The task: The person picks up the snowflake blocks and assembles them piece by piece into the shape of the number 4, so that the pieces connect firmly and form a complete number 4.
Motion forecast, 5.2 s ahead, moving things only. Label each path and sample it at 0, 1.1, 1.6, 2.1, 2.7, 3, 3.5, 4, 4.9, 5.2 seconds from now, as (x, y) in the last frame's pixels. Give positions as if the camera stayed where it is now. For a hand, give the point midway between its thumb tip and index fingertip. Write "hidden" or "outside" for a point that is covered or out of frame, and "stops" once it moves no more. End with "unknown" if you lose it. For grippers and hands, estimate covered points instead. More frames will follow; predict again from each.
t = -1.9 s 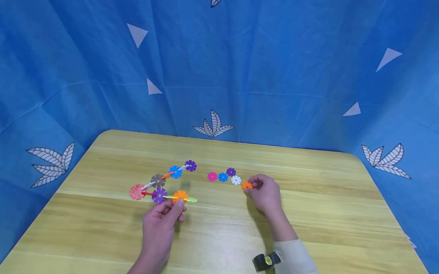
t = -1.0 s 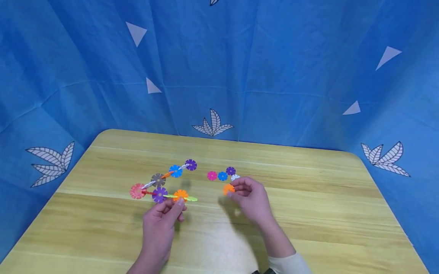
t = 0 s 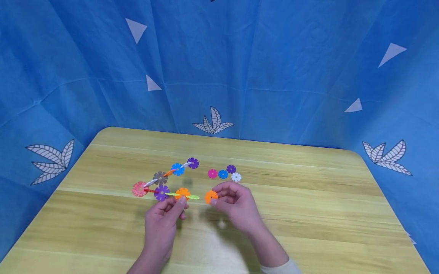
multicolored snowflake block assembly: (162, 193) (163, 197) (164, 198) (164, 191) (171, 196) (172, 201) (173, 201) (170, 199) (163, 196) (163, 195)
orange snowflake block: (211, 197) (205, 202) (205, 204) (203, 201) (211, 197) (211, 196) (211, 195) (209, 194) (203, 188) (203, 187)
right hand: (214, 197) (207, 201) (206, 202) (205, 199) (212, 193) (213, 191) (213, 190) (213, 188) (238, 175) (237, 175)

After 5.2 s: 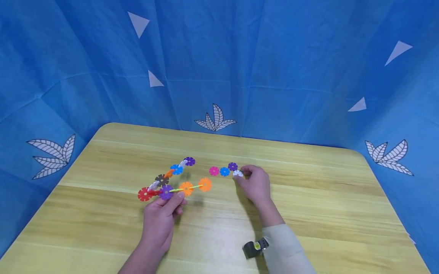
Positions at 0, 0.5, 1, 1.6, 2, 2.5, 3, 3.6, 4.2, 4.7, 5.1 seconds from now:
multicolored snowflake block assembly: (165, 192) (166, 192) (166, 191) (167, 190) (169, 190) (172, 189) stops
orange snowflake block: (205, 184) (205, 185) (205, 184) (207, 183) (209, 183) (211, 184) (214, 185) (215, 184) (215, 183) stops
white snowflake block: (238, 174) (238, 175) (238, 178) (229, 185) (219, 194) (206, 201) (199, 203) (197, 200) stops
left hand: (187, 193) (187, 192) (187, 192) (188, 191) (190, 190) (192, 189) (193, 192) stops
right hand: (239, 173) (239, 175) (241, 177) (232, 185) (222, 193) (210, 200) (202, 201) (198, 202) stops

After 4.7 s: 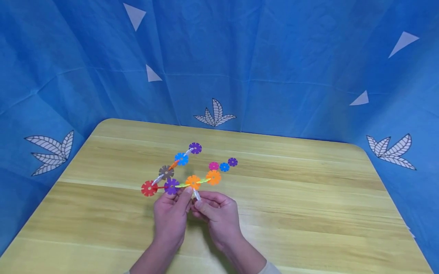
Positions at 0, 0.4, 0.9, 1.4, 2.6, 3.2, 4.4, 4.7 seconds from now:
multicolored snowflake block assembly: (171, 186) (173, 187) (178, 188) (183, 189) (186, 191) (186, 192) (184, 193) (183, 190)
orange snowflake block: (213, 177) (215, 177) (220, 182) (225, 185) stops
white snowflake block: (197, 195) (197, 196) (201, 199) (204, 201) (207, 203) (206, 202) stops
left hand: (194, 189) (196, 190) (200, 194) (203, 196) (205, 197) (206, 196) (203, 199) (201, 198)

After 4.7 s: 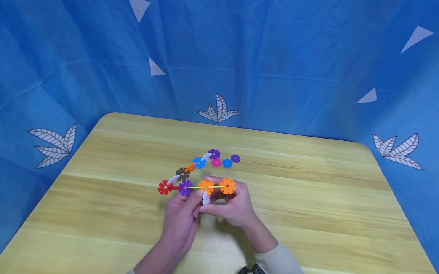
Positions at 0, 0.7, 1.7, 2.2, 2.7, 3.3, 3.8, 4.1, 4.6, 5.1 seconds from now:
multicolored snowflake block assembly: (186, 187) (174, 183) (172, 183) (168, 182) (170, 182) (173, 182) stops
orange snowflake block: (228, 186) (216, 175) (214, 174) (209, 172) (210, 173) (213, 176) stops
white snowflake block: (206, 199) (196, 192) (195, 190) (191, 189) (192, 190) (195, 191) (195, 190) stops
purple snowflake block: (235, 158) (235, 158) (235, 158) (235, 158) (236, 160) (239, 161) (241, 166) (240, 170) (232, 186) (216, 201)
left hand: (204, 195) (195, 186) (194, 183) (189, 184) (190, 183) (193, 184) stops
right hand: (205, 193) (213, 184) (239, 159) (237, 157) (238, 160) (241, 161) (244, 165) (242, 171) (235, 186) (220, 201)

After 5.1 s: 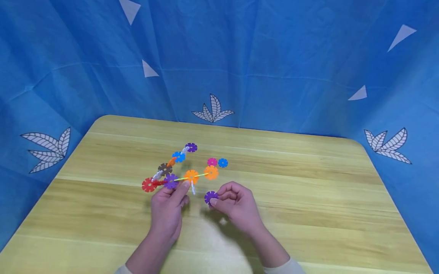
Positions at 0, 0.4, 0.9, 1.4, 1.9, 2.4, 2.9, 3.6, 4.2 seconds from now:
orange snowflake block: (211, 173) (212, 173) (214, 174) (216, 177) (219, 179) stops
white snowflake block: (193, 188) (195, 189) (196, 190) (198, 191) (199, 193) stops
purple snowflake block: (211, 198) (204, 201) (200, 202) stops
left hand: (191, 182) (193, 182) (195, 182) (197, 184) (199, 184) (200, 183) (198, 188) stops
right hand: (216, 199) (208, 202) (205, 203) (204, 199) (201, 192) stops

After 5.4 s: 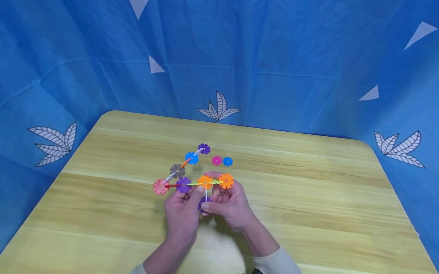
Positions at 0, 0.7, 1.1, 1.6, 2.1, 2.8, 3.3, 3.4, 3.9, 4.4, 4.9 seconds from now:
multicolored snowflake block assembly: (183, 185) (179, 182) (181, 182) (184, 180) (189, 172) (184, 164) (178, 162) stops
orange snowflake block: (226, 181) (221, 177) (222, 180) (225, 178) (229, 175) (219, 182) (214, 179) (214, 179) (212, 181) stops
white snowflake block: (206, 195) (201, 191) (201, 192) (205, 191) (208, 185) (196, 183) (192, 180) stops
purple snowflake block: (205, 204) (201, 200) (201, 202) (205, 200) (207, 193) (193, 191) (188, 188) stops
left hand: (205, 189) (200, 185) (200, 186) (204, 185) (209, 191) (197, 188) (191, 186) (190, 186) (188, 185) stops
right hand: (205, 189) (206, 188) (220, 176) (221, 178) (227, 175) (217, 181) (224, 171) (225, 167) (221, 160) (217, 158) (217, 162)

